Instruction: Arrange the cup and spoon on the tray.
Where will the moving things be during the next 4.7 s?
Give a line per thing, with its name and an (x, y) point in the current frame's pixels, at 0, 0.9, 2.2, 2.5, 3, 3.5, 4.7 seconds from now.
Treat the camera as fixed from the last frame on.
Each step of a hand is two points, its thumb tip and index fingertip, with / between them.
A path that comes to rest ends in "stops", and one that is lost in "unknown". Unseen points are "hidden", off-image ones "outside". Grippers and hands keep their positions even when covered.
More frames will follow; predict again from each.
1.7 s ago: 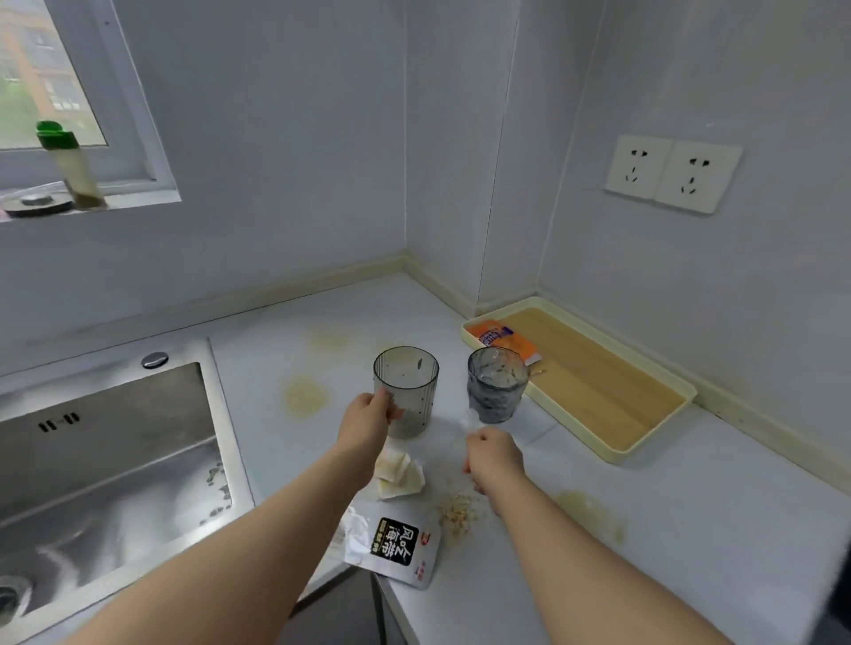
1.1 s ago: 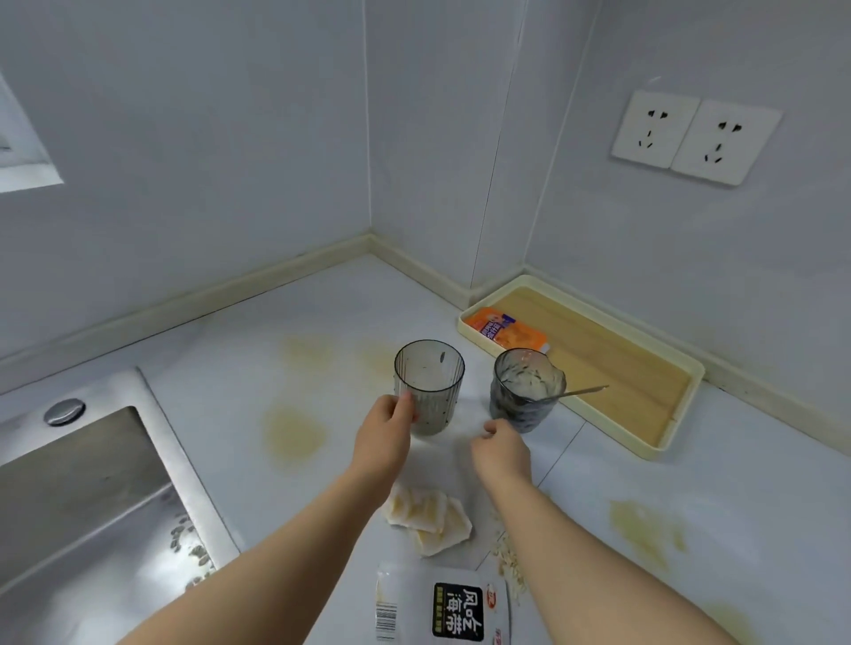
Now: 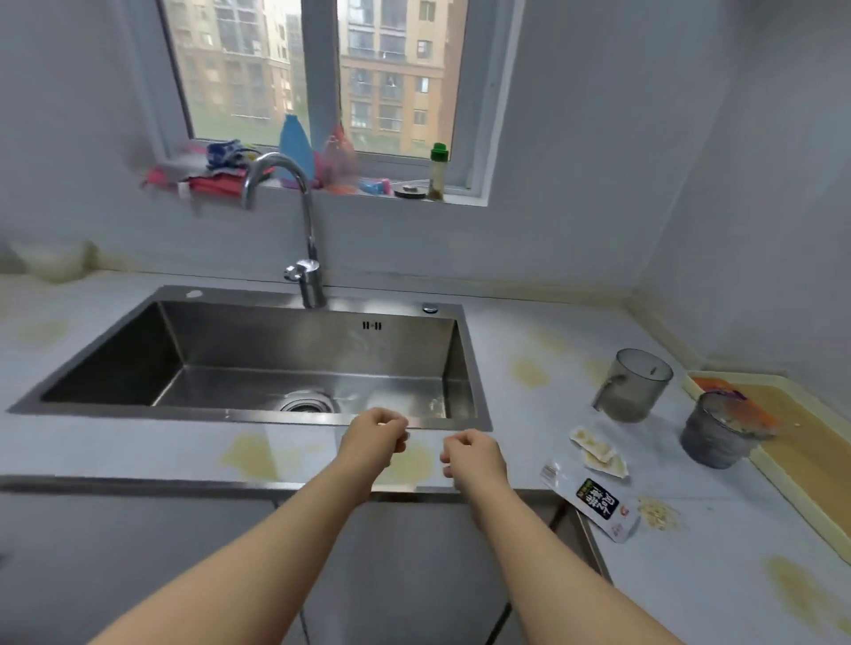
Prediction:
left hand: (402, 422)/(407, 425) outside outside outside outside outside outside
right hand: (452, 442)/(443, 446) outside outside outside outside outside outside

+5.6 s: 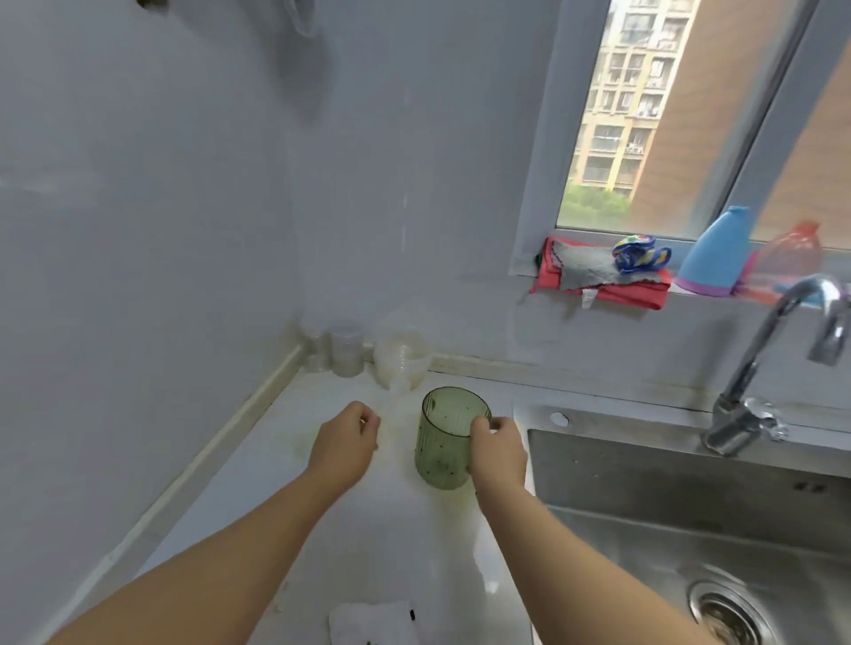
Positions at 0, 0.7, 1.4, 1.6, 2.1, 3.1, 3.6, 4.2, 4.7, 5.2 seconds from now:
green ribbed mug: (449, 436) outside hidden outside outside outside stops
clear plastic fork: (367, 419) outside outside outside outside outside hidden hidden outside hidden
left hand: (371, 410)/(374, 425) outside outside outside outside outside outside outside outside outside
right hand: (481, 423)/(479, 420) outside unknown

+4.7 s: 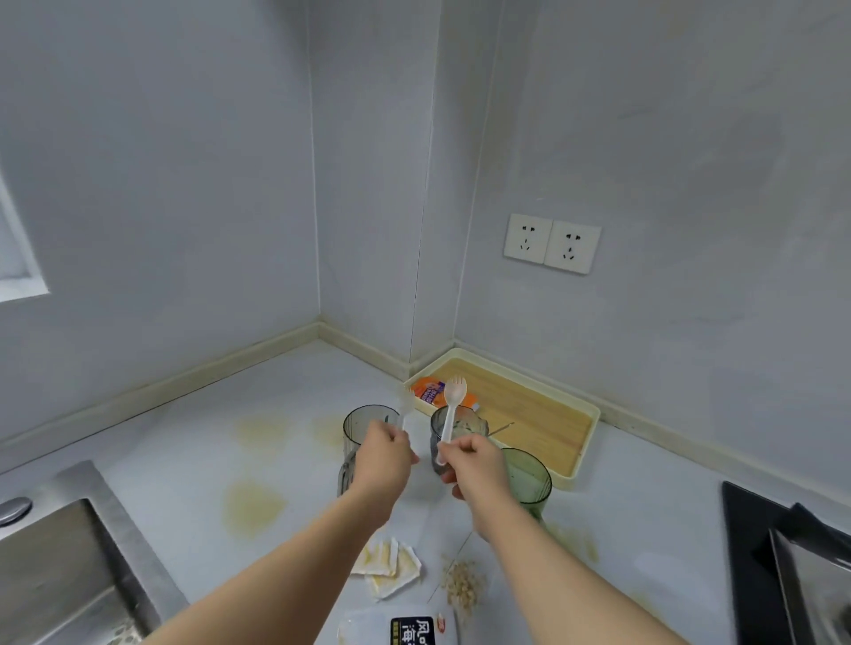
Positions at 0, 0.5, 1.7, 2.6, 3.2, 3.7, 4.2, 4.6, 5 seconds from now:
metal spoon: (497, 431) (497, 431) hidden hidden (505, 430) (506, 339) (550, 375) (556, 388) (546, 404)
clear plastic fork: (403, 414) (473, 348) (548, 442) hidden hidden hidden (552, 438) stops
clear plastic fork: (451, 414) (533, 372) (560, 448) stops
left hand: (395, 430)/(402, 443) (460, 358)/(476, 364) (533, 442)/(536, 449) (542, 367)/(546, 374) (502, 444)/(500, 436) (499, 323)/(504, 327) (553, 352)/(544, 377) (541, 407)/(543, 410) (525, 430)/(531, 432)
right hand: (441, 449)/(444, 453) (521, 408)/(521, 402) (577, 456)/(572, 463) (555, 402)/(557, 403) (530, 403)/(520, 404) (546, 402)/(536, 404) (599, 430)/(589, 428) (597, 440)/(586, 438) (582, 446)/(575, 447)

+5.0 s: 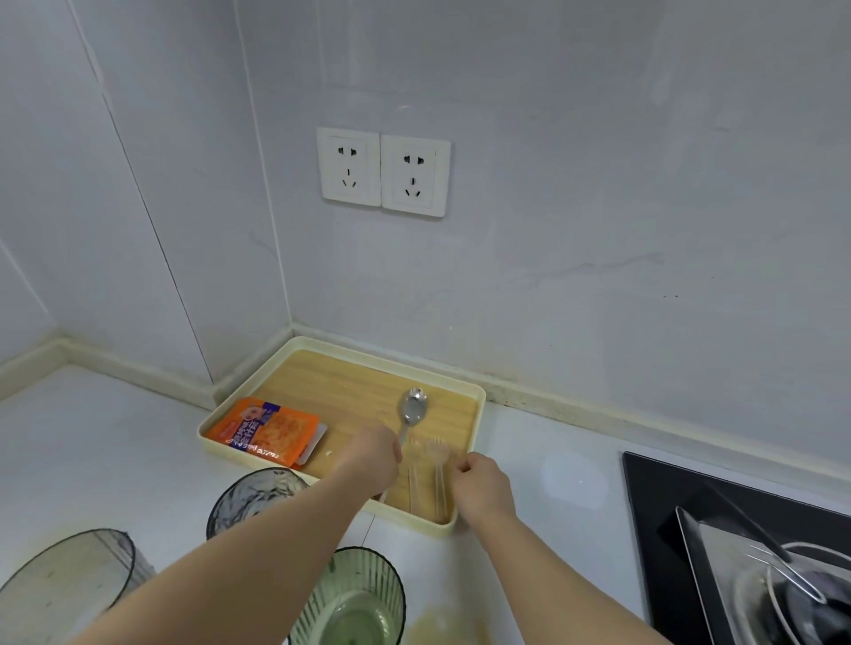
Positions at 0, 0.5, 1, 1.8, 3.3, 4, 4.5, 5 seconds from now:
gray ribbed mug: (69, 585) (69, 585) (69, 585) (69, 585) (60, 509) (241, 349) (290, 349) (288, 348)
green ribbed mug: (351, 602) (351, 602) (351, 602) (351, 602) (174, 550) (349, 362) (349, 362) (347, 355)
metal spoon: (403, 434) (407, 435) (428, 439) (413, 447) stops
left hand: (388, 459)/(398, 454) (391, 461)/(402, 451) (415, 468)/(425, 452) (291, 461)/(292, 442) (87, 507)/(39, 405) (259, 345)/(205, 296) (307, 339)/(271, 312) (291, 346)/(263, 323)
right hand: (464, 465)/(453, 476) (461, 464)/(452, 475) (460, 465)/(449, 471) (314, 559)/(329, 520) (186, 476)/(175, 479) (375, 329)/(365, 326) (360, 334)/(353, 328) (330, 346)/(359, 334)

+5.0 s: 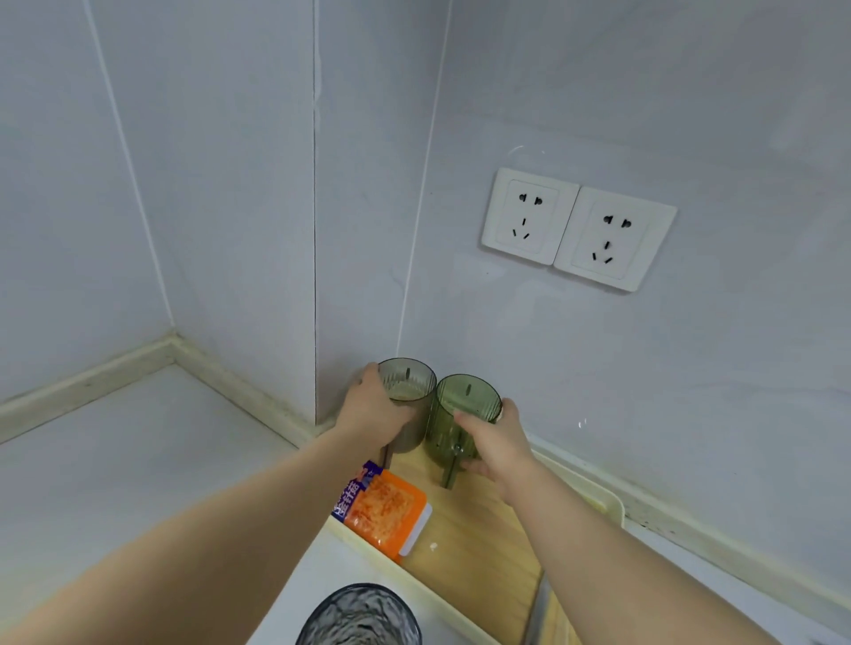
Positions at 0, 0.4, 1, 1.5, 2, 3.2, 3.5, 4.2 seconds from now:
dark textured glass tumbler: (359, 620) (359, 620) (359, 620) (359, 620) (370, 634) (511, 476) (513, 462) (521, 441)
left hand: (411, 403)/(381, 367) (414, 400)/(385, 358) (440, 492)/(407, 430) outside/(405, 558) outside/(395, 567) (550, 507)/(538, 430) (555, 481)/(544, 420) (555, 462)/(547, 415)
right hand: (453, 411)/(481, 399) (448, 391)/(476, 396) (478, 508)/(498, 488) (458, 626)/(471, 593) outside/(494, 617) (581, 543)/(586, 525) (574, 543)/(580, 517) (574, 541)/(569, 513)

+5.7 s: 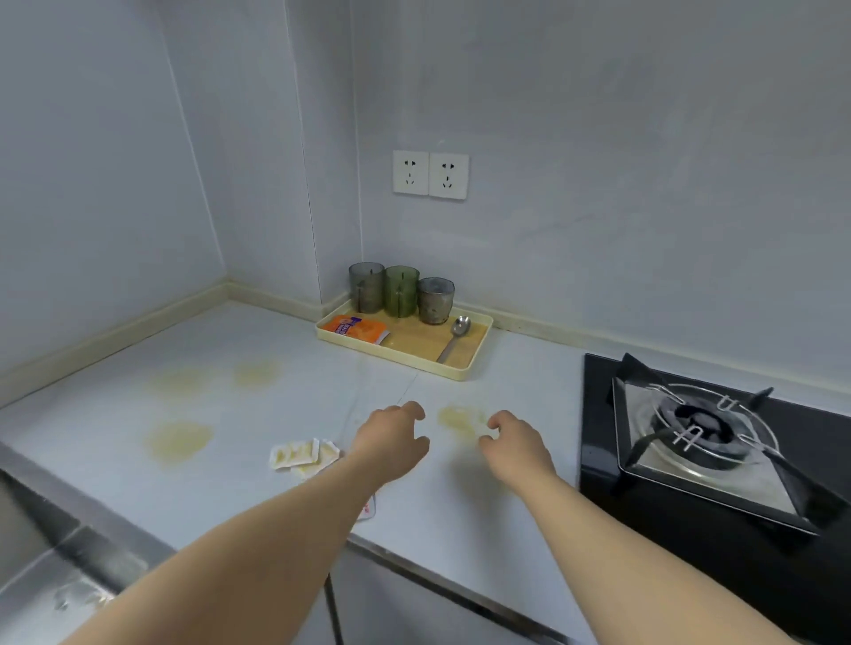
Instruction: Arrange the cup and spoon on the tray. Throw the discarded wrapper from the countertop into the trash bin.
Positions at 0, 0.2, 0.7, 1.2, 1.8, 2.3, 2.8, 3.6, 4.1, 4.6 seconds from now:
left hand: (424, 430)/(421, 406) (465, 488)/(454, 464) outside unknown
right hand: (488, 434)/(489, 417) (528, 512)/(528, 488) outside unknown

